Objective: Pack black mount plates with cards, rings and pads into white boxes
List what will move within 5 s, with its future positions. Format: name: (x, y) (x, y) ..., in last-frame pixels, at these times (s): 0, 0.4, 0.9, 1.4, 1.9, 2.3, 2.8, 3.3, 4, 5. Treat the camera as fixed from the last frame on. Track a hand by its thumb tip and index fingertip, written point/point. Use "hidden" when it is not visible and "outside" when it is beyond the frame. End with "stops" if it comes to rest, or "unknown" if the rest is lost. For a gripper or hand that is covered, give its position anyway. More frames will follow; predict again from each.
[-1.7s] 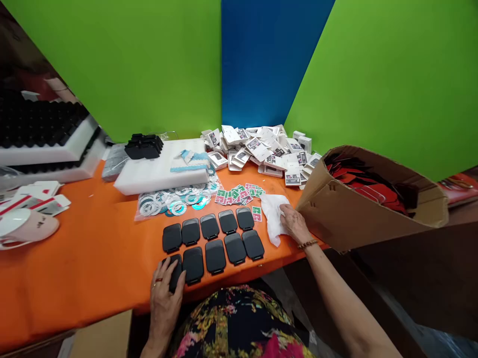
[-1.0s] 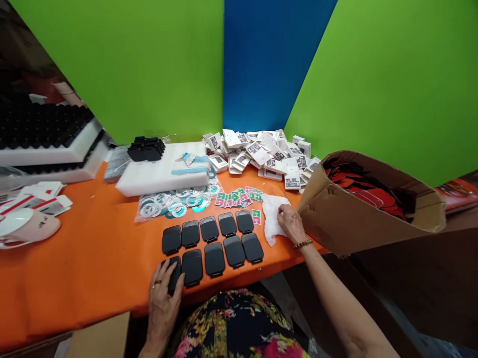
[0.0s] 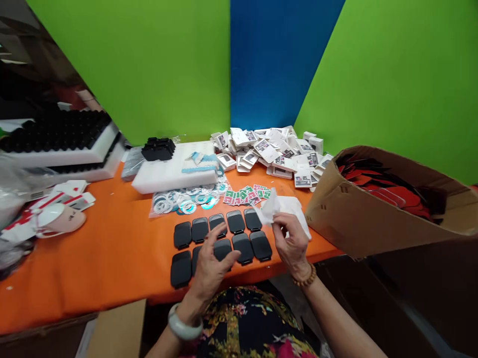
black mount plate: (181, 270) (181, 270) (181, 270) (181, 270) (181, 270) (181, 275) (177, 256) (181, 272) (190, 269) (186, 266)
translucent white sleeve bag: (270, 210) (224, 244) (225, 272) (193, 306) (160, 340) (139, 338) (157, 321) (177, 317) (178, 284) (183, 261)
left hand: (237, 248)/(227, 226) (216, 234)/(221, 240) (212, 248)/(223, 250) (176, 277)/(180, 290) (141, 323)/(141, 337) (135, 329)/(134, 332) (152, 318)/(158, 315) (165, 300)/(171, 304) (173, 288)/(175, 293) (166, 272)/(156, 257)
right hand: (277, 222)/(272, 223) (230, 248)/(233, 230) (224, 247)/(229, 255) (201, 271)/(212, 284) (181, 278)/(178, 271) (182, 282)/(177, 262) (173, 258)/(184, 245) (181, 269)/(191, 258) (187, 278)/(190, 270) (180, 249)/(187, 257)

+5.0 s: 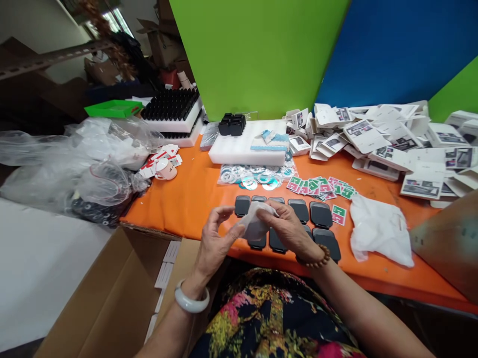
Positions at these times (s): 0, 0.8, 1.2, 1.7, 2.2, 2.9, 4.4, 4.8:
black mount plate: (256, 227) (247, 223) (248, 223) (250, 239) (244, 238) (241, 242) hidden (218, 223)
translucent white sleeve bag: (256, 222) (247, 220) (247, 220) (250, 232) (243, 238) (241, 242) hidden (218, 223)
translucent white sleeve bag: hidden hidden hidden hidden hidden hidden (370, 222) (394, 221)
left hand: (242, 224)/(234, 210) (232, 222)/(234, 225) (237, 235)/(233, 229) (251, 237)/(250, 237) (244, 236)/(242, 228) (241, 234)/(239, 234) unknown
right hand: (258, 210)/(259, 219) (257, 213)/(260, 217) (251, 212)/(259, 218) (265, 197)/(267, 196) (248, 233)/(241, 226) (245, 232)/(246, 226) (383, 221)/(378, 223) (429, 225)/(422, 226)

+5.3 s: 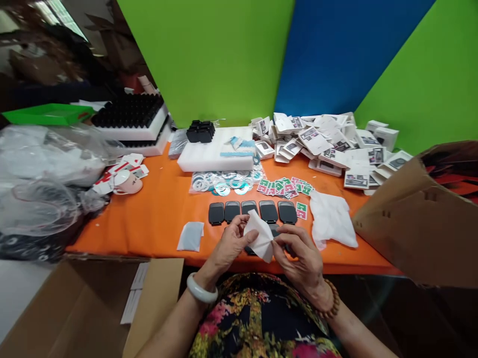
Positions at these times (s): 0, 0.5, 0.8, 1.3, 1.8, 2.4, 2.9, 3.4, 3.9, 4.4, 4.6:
black mount plate: (231, 241) (231, 241) (231, 241) (231, 241) (231, 241) (233, 236) (236, 240) (236, 242) (242, 234) (245, 246) (241, 248)
translucent white sleeve bag: (259, 237) (254, 268) (245, 255) (222, 267) (214, 266) (216, 266) (227, 260) (232, 243) (241, 231) (245, 240) (241, 240)
left hand: (258, 229)/(253, 220) (241, 239)/(240, 241) (231, 226)/(230, 236) (218, 244)/(215, 255) (208, 274)/(206, 273) (212, 265)/(214, 266) (227, 255)/(226, 260) (235, 241)/(233, 249) (226, 229)/(223, 225) (244, 248)/(241, 243) (240, 248)/(237, 244)
right hand: (276, 243)/(272, 246) (250, 238)/(248, 227) (243, 234)/(252, 248) (232, 254)/(244, 266) (232, 248)/(228, 231) (233, 233)/(239, 227) (235, 240)/(243, 236) (241, 237)/(242, 234) (240, 223)/(242, 227) (241, 216)/(245, 218) (250, 221)/(244, 214)

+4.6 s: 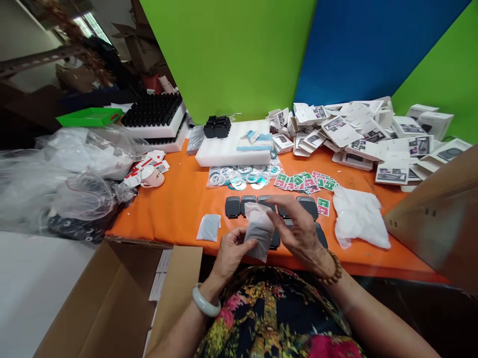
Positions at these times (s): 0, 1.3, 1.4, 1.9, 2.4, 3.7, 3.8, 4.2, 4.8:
black mount plate: (258, 240) (231, 233) (233, 232) (234, 228) stops
translucent white sleeve bag: (258, 232) (231, 233) (233, 232) (234, 228) stops
translucent white sleeve bag: hidden hidden hidden (351, 210) (351, 210) (377, 205) (376, 200) (292, 218) (274, 248)
left hand: (258, 239)/(255, 236) (222, 228)/(221, 219) (224, 231)/(223, 222) (225, 228)/(224, 222) (227, 228)/(226, 222) (262, 221)/(258, 210) (277, 223)/(272, 209) (292, 215)/(288, 216) (283, 230)/(273, 216)
right hand: (269, 213)/(263, 206) (236, 228)/(232, 221) (238, 229)/(234, 221) (346, 203)/(341, 204) (363, 210)/(355, 203) (396, 208)/(389, 208) (392, 209)/(388, 208) (304, 232)/(299, 232) (284, 221)/(285, 220)

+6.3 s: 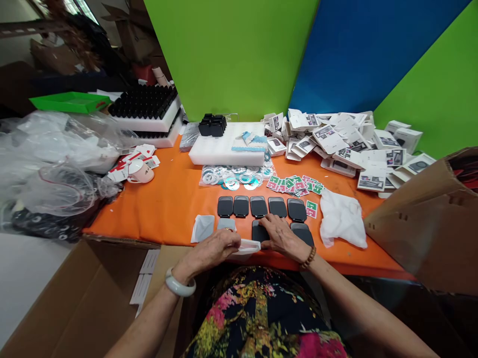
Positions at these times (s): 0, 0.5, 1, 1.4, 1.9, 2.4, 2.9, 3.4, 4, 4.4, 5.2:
black mount plate: (259, 233) (263, 234) (271, 226) (277, 230) (283, 230) (281, 227) (271, 237) (259, 242) (250, 233) (256, 224) (256, 224)
translucent white sleeve bag: (247, 247) (242, 254) (263, 251) (267, 244) (286, 231) (284, 218) (274, 230) (260, 241) (250, 233) (256, 224) (256, 224)
translucent white sleeve bag: hidden hidden hidden hidden hidden hidden hidden hidden hidden (351, 210) (341, 212)
left hand: (237, 248)/(239, 250) (237, 248)/(238, 252) (252, 241)/(253, 247) (265, 232)/(266, 238) (272, 224)/(276, 225) (258, 218)/(258, 214) (271, 238)/(266, 235) (259, 237)/(253, 234) (242, 245)/(246, 234) (243, 240)/(246, 235) (252, 236)/(254, 229)
right hand: (263, 240)/(260, 227) (265, 234)/(265, 226) (274, 225)/(283, 221) (272, 232)/(278, 231) (275, 234)/(276, 216) (281, 210)/(280, 218) (287, 209)/(286, 203) (261, 234)/(257, 226) (252, 225)/(247, 220) (316, 207)/(311, 209) (355, 211)/(350, 212)

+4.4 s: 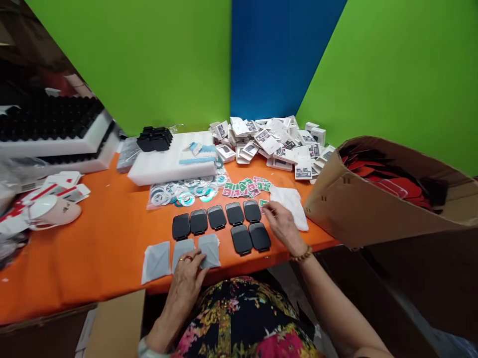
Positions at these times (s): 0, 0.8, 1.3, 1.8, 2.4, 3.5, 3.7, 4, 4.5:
translucent white sleeve bag: (288, 206) (284, 208) (261, 219) (229, 254) (234, 250) (234, 268) (229, 269) (222, 265) (227, 272)
left hand: (203, 263)/(206, 255) (210, 256)/(212, 247) (239, 235)/(235, 216) (222, 230)/(231, 244) (223, 235)/(221, 242) (226, 240)/(226, 247) (226, 246)/(229, 253) (224, 248)/(220, 254) (220, 256)/(223, 261)
right hand: (263, 210)/(260, 212) (295, 204)/(292, 205) (263, 233)/(260, 241) (239, 233)/(234, 218) (234, 243)/(243, 237) (236, 248)/(247, 259) (240, 247)/(248, 261) (237, 251)/(243, 257) (245, 246)/(239, 231)

